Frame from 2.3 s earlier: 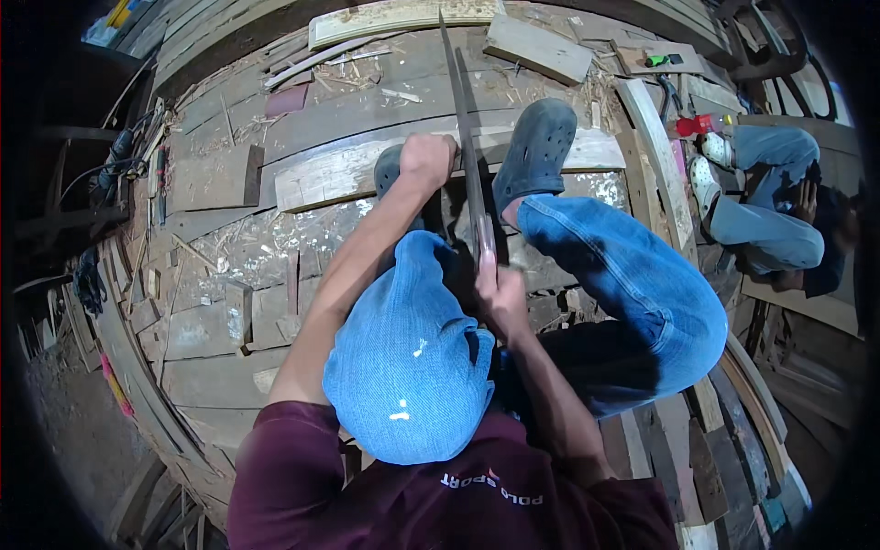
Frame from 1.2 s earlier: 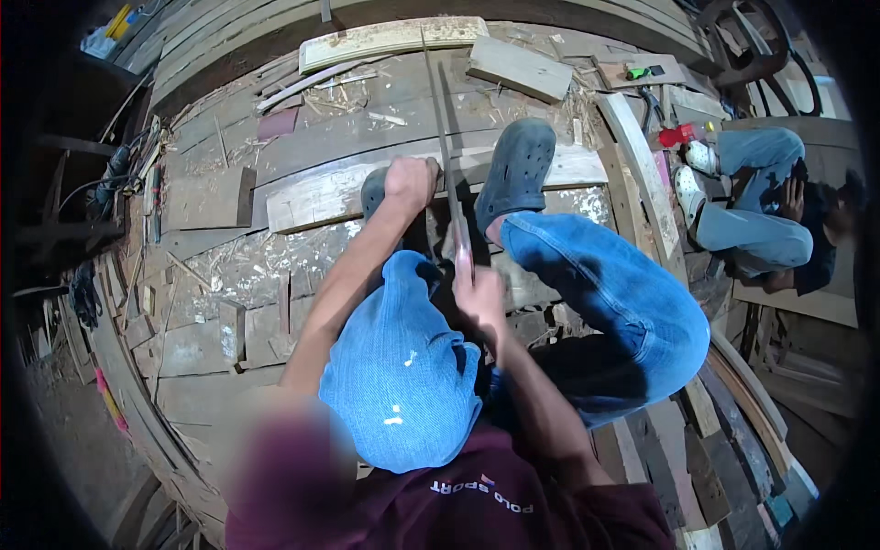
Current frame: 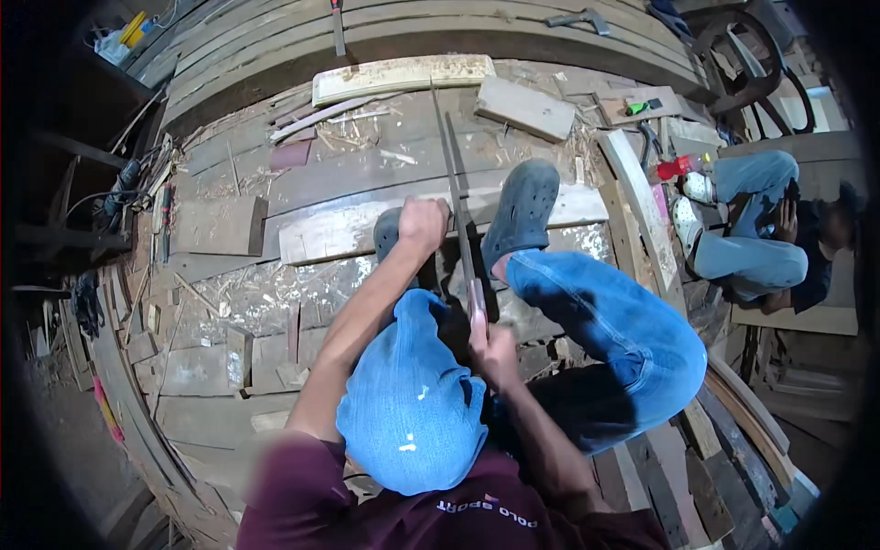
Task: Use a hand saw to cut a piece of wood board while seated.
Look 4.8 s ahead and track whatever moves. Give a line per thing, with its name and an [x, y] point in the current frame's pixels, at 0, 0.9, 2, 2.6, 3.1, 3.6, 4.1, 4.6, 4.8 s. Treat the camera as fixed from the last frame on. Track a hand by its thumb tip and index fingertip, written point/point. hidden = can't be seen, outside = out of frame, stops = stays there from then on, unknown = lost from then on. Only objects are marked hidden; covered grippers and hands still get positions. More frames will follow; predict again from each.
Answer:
hand saw with reddish handle: [461, 227] [465, 242] [465, 202] [468, 210] [471, 207] [468, 231] [466, 218] stops
right hand: [477, 307]/[474, 334] [481, 314]/[479, 345] [480, 273]/[475, 301] [484, 272]/[477, 304] [484, 272]/[482, 304] [480, 296]/[480, 329] [484, 288]/[486, 326] [489, 279]/[493, 320] [478, 281]/[481, 319]

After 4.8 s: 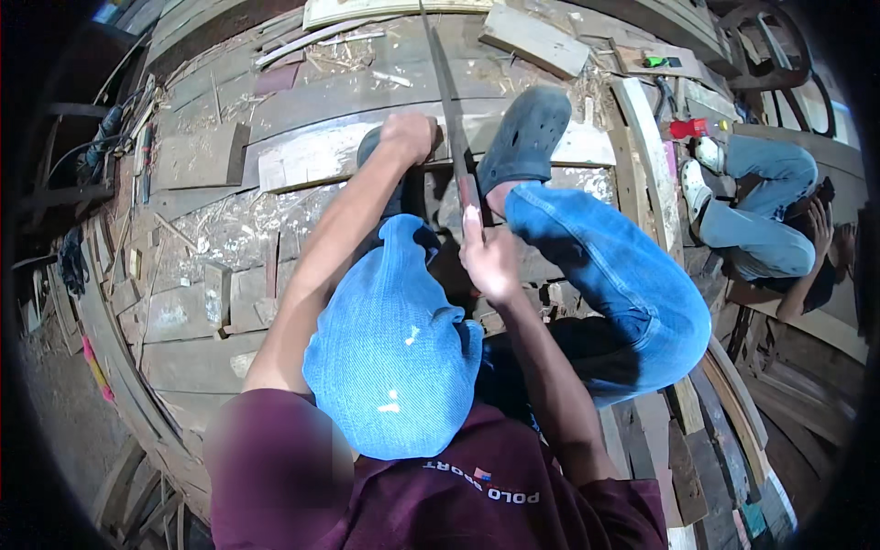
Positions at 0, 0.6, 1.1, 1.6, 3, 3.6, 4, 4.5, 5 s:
hand saw with reddish handle: [458, 140] [461, 152] [463, 144] [461, 146] [464, 144] [475, 177] [531, 178] [477, 164] [461, 155]
left hand: [415, 148]/[420, 139] [424, 146]/[429, 131] [433, 147]/[428, 140] [434, 137]/[428, 136] [437, 141]/[433, 137] [428, 144]/[426, 134] [430, 141]/[425, 126] [430, 147]/[422, 126] [431, 135]/[429, 128]
right hand: [469, 212]/[470, 255] [471, 219]/[466, 258] [480, 218]/[479, 260] [471, 219]/[470, 261] [477, 221]/[467, 226] [498, 269]/[486, 306] [538, 302]/[523, 330] [490, 267]/[479, 296] [471, 240]/[463, 273]

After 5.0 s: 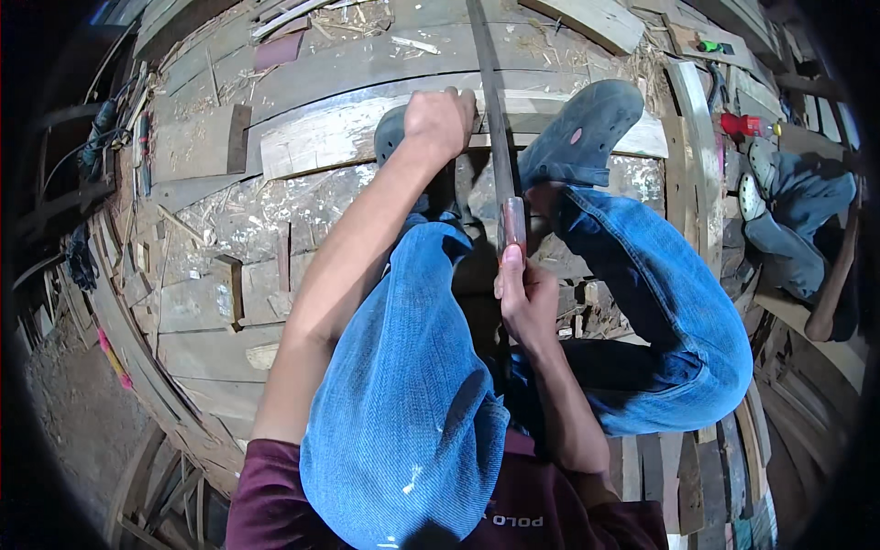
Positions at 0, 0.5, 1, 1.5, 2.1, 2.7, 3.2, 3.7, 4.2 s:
hand saw with reddish handle: [499, 144] [497, 147] [497, 136] [490, 131] [494, 158] [502, 133] [500, 165] [499, 125] [497, 153]
right hand: [509, 251]/[497, 284] [503, 249]/[493, 288] [505, 219]/[498, 262] [491, 215]/[487, 252] [494, 245]/[489, 278] [510, 231]/[501, 273] [509, 249]/[500, 290] [508, 196]/[502, 240] [500, 232]/[498, 273]

